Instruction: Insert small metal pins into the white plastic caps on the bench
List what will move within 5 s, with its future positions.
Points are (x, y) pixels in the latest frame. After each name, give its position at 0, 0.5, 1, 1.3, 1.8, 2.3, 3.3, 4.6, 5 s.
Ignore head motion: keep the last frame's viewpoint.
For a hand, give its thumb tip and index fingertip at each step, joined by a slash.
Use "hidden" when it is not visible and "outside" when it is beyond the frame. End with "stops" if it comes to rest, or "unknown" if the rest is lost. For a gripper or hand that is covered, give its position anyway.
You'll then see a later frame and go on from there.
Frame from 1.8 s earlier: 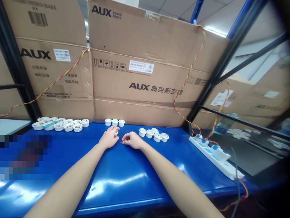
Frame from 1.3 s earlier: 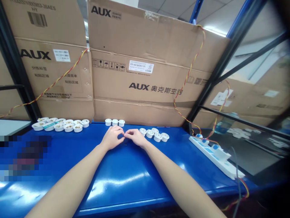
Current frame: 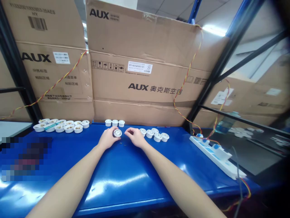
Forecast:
white plastic cap: (118, 133) (122, 134) (123, 134) (126, 132) (137, 129) (138, 132) (138, 132) hidden hidden
white plastic cap: (121, 124) (121, 124) (121, 124) (121, 124) (121, 124) (121, 123) hidden (114, 132) (116, 131)
left hand: (120, 137)/(119, 130) (121, 138)/(125, 130) (125, 138)/(126, 130) (123, 137)/(124, 128) (118, 132)/(118, 128) (113, 132)/(115, 129) (121, 137)/(124, 133) (116, 135)/(116, 128) (118, 136)/(118, 128)
right hand: (125, 132)/(125, 134) (124, 133)/(125, 134) (124, 131)/(125, 130) (124, 135)/(125, 128) (136, 131)/(134, 128) (118, 129)/(119, 122) (125, 139)/(124, 142) (125, 133)/(124, 135) (125, 133)/(124, 135)

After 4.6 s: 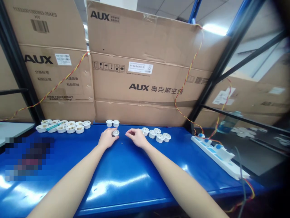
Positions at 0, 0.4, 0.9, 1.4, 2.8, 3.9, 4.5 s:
white plastic cap: (116, 133) (117, 132) (121, 133) stops
left hand: (118, 136)/(118, 128) (119, 136)/(119, 129) (122, 137)/(124, 130) (123, 138)/(125, 130) (124, 138)/(125, 130) (124, 139)/(126, 132) (123, 137)/(126, 130)

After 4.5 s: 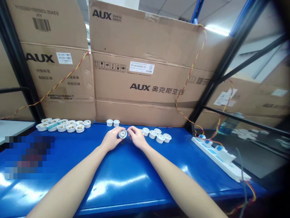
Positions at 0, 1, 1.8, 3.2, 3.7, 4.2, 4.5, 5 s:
white plastic cap: (123, 134) (113, 131) (112, 129) hidden (112, 130) (121, 132) (122, 132) (123, 134)
left hand: (123, 137)/(126, 130) (115, 134)/(115, 128) (116, 139)/(117, 140) (122, 132)/(120, 134) (116, 134)/(112, 127) (121, 135)/(123, 129) (121, 135)/(124, 129) (124, 137)/(125, 131)
right hand: (129, 129)/(128, 133) (126, 140)/(124, 140) (126, 139)/(124, 140) (126, 135)/(125, 135) (126, 134)/(125, 135) (125, 134)/(124, 135) (126, 133)/(125, 134) (124, 134)/(127, 133)

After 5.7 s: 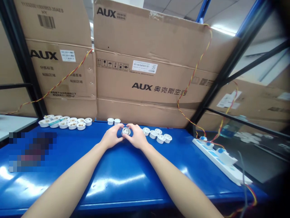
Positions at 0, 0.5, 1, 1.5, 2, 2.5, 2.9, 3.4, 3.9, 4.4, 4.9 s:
white plastic cap: (126, 131) (134, 131) (141, 130) stops
white plastic cap: (117, 121) (117, 121) (117, 121) (116, 126) (116, 131) (116, 131) (116, 131) (116, 131) (115, 131) (120, 131) (123, 133)
left hand: (123, 136)/(125, 127) (113, 130)/(115, 127) (111, 130)/(113, 129) (112, 132)/(113, 124) (116, 135)/(118, 127) (116, 136)/(118, 128) (117, 135)/(118, 126) (126, 135)/(126, 135) (118, 135)/(117, 127) (120, 134)/(123, 128) (123, 136)/(125, 130)
right hand: (124, 136)/(126, 128) (134, 132)/(133, 130) (123, 132)/(123, 122) (119, 132)/(115, 125) (125, 143)/(120, 141) (123, 142)/(121, 142) (124, 141)/(124, 141) (125, 133)/(125, 135) (126, 134)/(125, 136) (125, 131)/(125, 132) (125, 132)/(125, 133)

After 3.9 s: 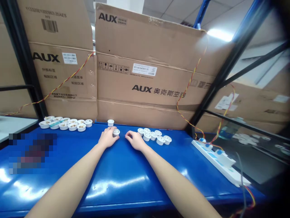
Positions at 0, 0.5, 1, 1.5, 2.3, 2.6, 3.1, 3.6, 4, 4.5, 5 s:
white plastic cap: (116, 133) (121, 132) (123, 135) (125, 135) (131, 134) (134, 132) (137, 131) stops
white plastic cap: (111, 122) (111, 122) (111, 122) (111, 122) (111, 122) (111, 122) (111, 123) (114, 127) (118, 136) stops
left hand: (119, 136)/(118, 128) (121, 135)/(123, 129) (123, 137)/(125, 131) (126, 139)/(127, 132) (113, 133)/(117, 128) (120, 137)/(124, 132) (114, 129)/(114, 120) (116, 131)/(115, 128) (120, 140)/(121, 133) (122, 139)/(124, 130) (123, 135)/(123, 136)
right hand: (126, 136)/(126, 137) (126, 133)/(126, 134) (125, 134)/(125, 135) (125, 134)/(128, 132) (129, 135)/(129, 130) (134, 133)/(133, 130) (120, 140)/(120, 131) (123, 142)/(119, 137) (128, 141)/(124, 139) (126, 139)/(126, 141) (124, 134)/(125, 137)

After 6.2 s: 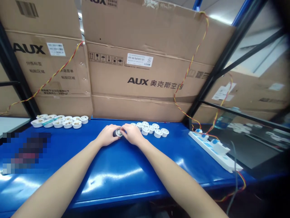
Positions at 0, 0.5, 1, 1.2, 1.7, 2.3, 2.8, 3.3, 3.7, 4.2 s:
white plastic cap: (133, 125) (133, 125) (133, 125) (133, 125) (132, 126) (122, 130) (125, 129) (124, 130) (122, 132) (124, 130)
left hand: (120, 137)/(123, 129) (121, 137)/(123, 130) (120, 136)/(121, 129) (118, 135)/(119, 128) (117, 135)/(118, 127) (117, 135)/(119, 127) (118, 137)/(118, 129) (113, 131)/(119, 130) (114, 131)/(118, 132) (113, 132)/(118, 133)
right hand: (121, 132)/(122, 132) (121, 132)/(120, 132) (121, 132)/(118, 130) (123, 132)/(122, 131) (127, 129)/(127, 124) (122, 135)/(123, 125) (124, 134)/(124, 124) (127, 131)/(122, 128) (125, 131)/(120, 131) (126, 133)/(124, 126)

